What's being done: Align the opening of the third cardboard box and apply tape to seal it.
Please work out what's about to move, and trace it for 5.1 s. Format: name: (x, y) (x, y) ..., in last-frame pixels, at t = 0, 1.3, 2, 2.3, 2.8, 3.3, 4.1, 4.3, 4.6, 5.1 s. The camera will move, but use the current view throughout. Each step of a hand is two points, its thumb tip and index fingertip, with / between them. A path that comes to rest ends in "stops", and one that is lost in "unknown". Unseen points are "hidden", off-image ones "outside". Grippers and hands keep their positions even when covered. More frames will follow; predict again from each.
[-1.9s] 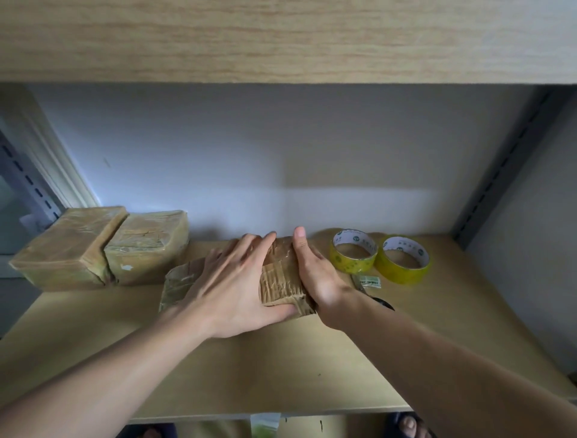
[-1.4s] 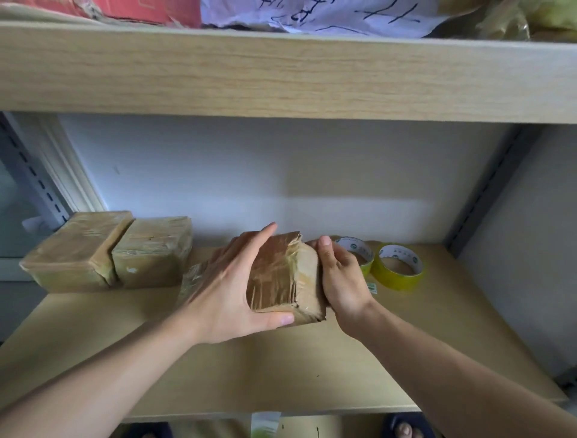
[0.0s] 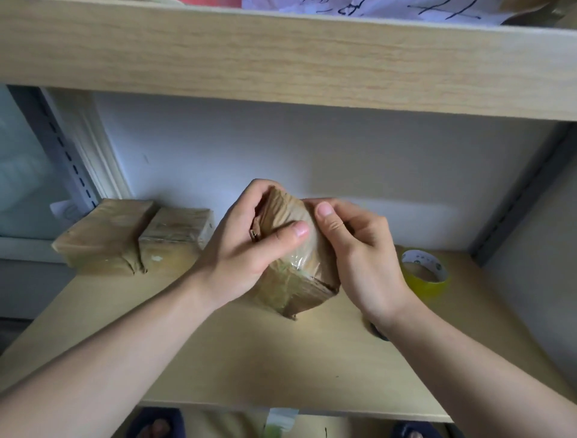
taped cardboard box with white shipping label: (288, 255) (288, 300) (287, 301) (287, 302) (287, 299) (286, 291) (290, 296) stops
left hand: (305, 227)/(289, 213) (275, 302)/(273, 268) (273, 314)/(254, 268) (275, 314)/(256, 267) (282, 298)/(264, 259) (269, 280)/(264, 253) (278, 262)/(260, 243) (279, 260)/(262, 237) (274, 264)/(270, 238) (277, 264)/(280, 255)
right hand: (318, 205)/(297, 209) (284, 341)/(307, 268) (281, 355)/(307, 257) (281, 370)/(311, 258) (290, 336)/(311, 254) (278, 293)/(303, 257) (286, 283)/(312, 276) (294, 281)/(313, 273) (302, 357)/(289, 297) (299, 334)/(301, 277)

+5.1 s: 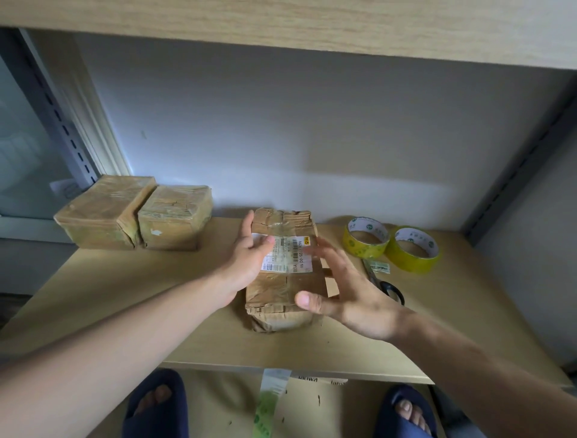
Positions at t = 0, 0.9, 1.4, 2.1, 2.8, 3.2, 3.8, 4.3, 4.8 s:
taped cardboard box with white shipping label: (284, 269) (289, 273) (294, 277) (287, 281) (288, 288) (289, 291) (288, 293) (282, 274) (286, 275)
left hand: (274, 238)/(277, 229) (273, 244)/(261, 217) (278, 253)/(267, 223) (292, 253)/(283, 228) (296, 258)/(289, 230) (298, 261)/(293, 232) (311, 258)/(286, 225) (308, 269)/(267, 222) (294, 270)/(276, 224)
right hand: (292, 300)/(296, 249) (281, 259)/(299, 224) (292, 246)/(302, 226) (299, 228)/(317, 231) (301, 219)/(302, 233) (296, 221)/(298, 237) (302, 232)/(305, 241) (307, 235)/(320, 240) (325, 240)/(325, 244)

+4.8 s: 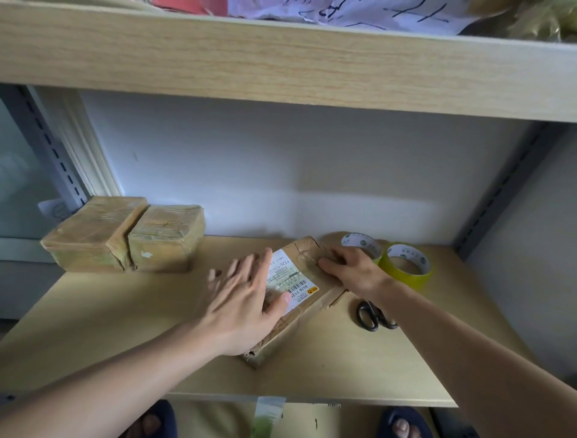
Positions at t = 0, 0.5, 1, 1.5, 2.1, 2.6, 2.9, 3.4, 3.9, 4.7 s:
taped cardboard box with white shipping label: (279, 296) (279, 296) (279, 298) (297, 255) (296, 247) (290, 247) (286, 247) (287, 247) (287, 248) (296, 233)
left hand: (287, 292)/(268, 245) (286, 292)/(272, 244) (293, 295)/(280, 245) (301, 283)/(285, 243) (297, 184)/(296, 195) (281, 189)/(279, 211) (269, 192)/(274, 209) (276, 193)/(277, 210) (285, 241)/(287, 182) (292, 252)/(274, 205)
right hand: (319, 259)/(318, 262) (310, 255)/(329, 259) (323, 246)/(331, 271) (322, 220)/(333, 182) (302, 212)/(313, 167) (295, 228)/(303, 184) (284, 250)/(296, 183) (290, 231)/(300, 186) (299, 222)/(301, 189) (301, 234)/(308, 210)

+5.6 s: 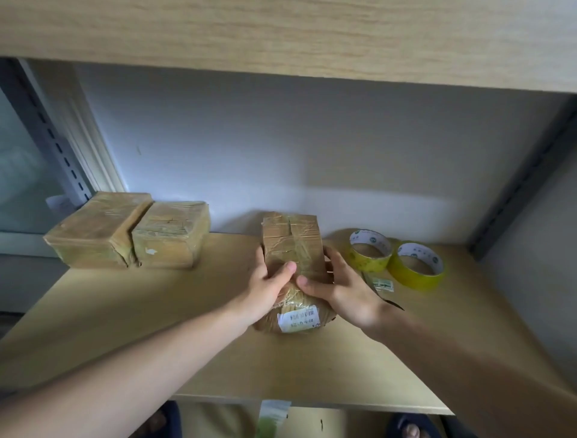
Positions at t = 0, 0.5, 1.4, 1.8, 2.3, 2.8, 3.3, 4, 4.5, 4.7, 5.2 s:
taped cardboard box with white shipping label: (294, 273) (300, 284) (296, 300) (296, 299) (295, 304) stops
left hand: (301, 263)/(271, 245) (301, 278)/(284, 252) (299, 280)/(281, 234) (303, 273)/(273, 234) (299, 279)/(278, 236) (301, 279)/(283, 236) (303, 277)/(285, 235) (311, 279)/(283, 237) (313, 274)/(283, 234) (308, 275)/(284, 235) (288, 261)/(282, 238)
right hand: (293, 284)/(307, 249) (306, 281)/(331, 235) (299, 274)/(316, 237) (297, 260)/(318, 238) (287, 262)/(301, 237) (291, 251)/(308, 250) (298, 232)/(310, 247) (300, 247)/(305, 241) (311, 235)/(308, 242) (314, 229)/(319, 245) (305, 242)/(314, 227)

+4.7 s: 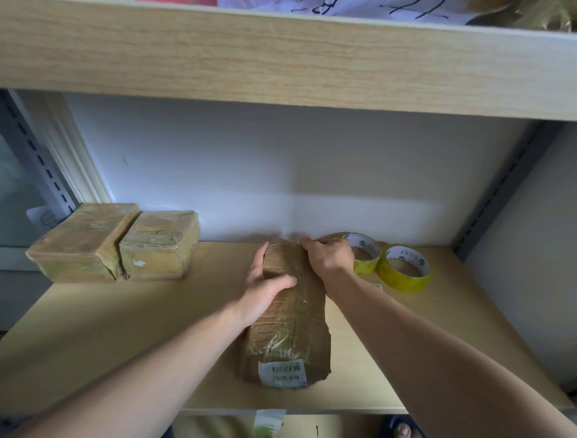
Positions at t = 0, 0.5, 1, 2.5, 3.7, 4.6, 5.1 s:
taped cardboard box with white shipping label: (288, 313) (288, 313) (290, 312) (292, 310) (288, 229) (274, 234) (287, 253)
left hand: (299, 281)/(275, 243) (279, 269)/(272, 245) (277, 266)/(271, 242) (274, 267)/(267, 244) (287, 228)/(252, 170) (246, 211)/(243, 217) (287, 241)/(268, 215)
right hand: (304, 236)/(310, 251) (295, 248)/(304, 234) (295, 267)/(307, 245) (281, 270)/(303, 246) (285, 199)/(314, 170) (314, 206)/(303, 189) (289, 219)/(289, 227)

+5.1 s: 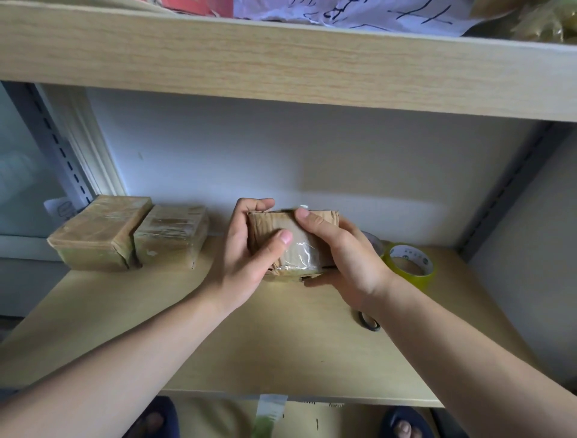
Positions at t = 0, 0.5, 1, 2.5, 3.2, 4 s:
taped cardboard box with white shipping label: (293, 246) (289, 269) (289, 277) (282, 292) (280, 279) (221, 249)
left hand: (293, 233)/(276, 209) (268, 234)/(272, 230) (276, 263)/(274, 236) (242, 250)/(234, 252) (248, 309)/(229, 276) (207, 311)/(198, 271)
right hand: (296, 213)/(295, 222) (295, 274)/(292, 264) (301, 298)/(295, 250) (322, 265)/(337, 253) (334, 271)/(346, 246) (218, 304)/(236, 248)

